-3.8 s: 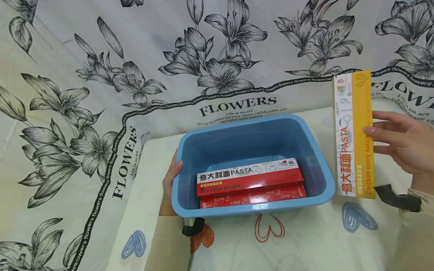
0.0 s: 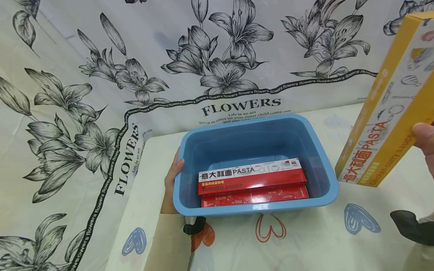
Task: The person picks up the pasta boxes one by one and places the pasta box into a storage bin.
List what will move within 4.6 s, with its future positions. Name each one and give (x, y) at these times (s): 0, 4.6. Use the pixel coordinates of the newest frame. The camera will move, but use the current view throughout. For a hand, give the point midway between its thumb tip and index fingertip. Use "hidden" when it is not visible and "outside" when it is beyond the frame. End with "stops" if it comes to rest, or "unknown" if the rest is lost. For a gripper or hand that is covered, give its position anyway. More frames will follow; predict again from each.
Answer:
yellow pasta box: (393, 105) (248, 98)
right hand: (400, 113) (278, 102)

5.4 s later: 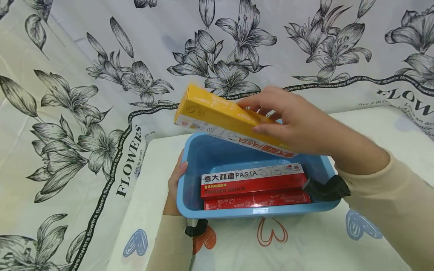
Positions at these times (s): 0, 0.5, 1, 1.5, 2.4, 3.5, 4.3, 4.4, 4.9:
yellow pasta box: (235, 123) (236, 129) (234, 134) (236, 141) (235, 151) (237, 158) (240, 159) (240, 161) (243, 158)
right hand: (240, 118) (235, 123) (228, 128) (227, 134) (226, 147) (229, 155) (230, 159) (231, 160) (229, 155)

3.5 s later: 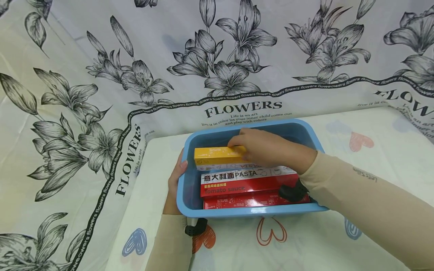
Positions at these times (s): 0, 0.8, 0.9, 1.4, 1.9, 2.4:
right hand: (232, 155) (232, 159) (233, 159) (231, 155) (230, 152) (229, 145)

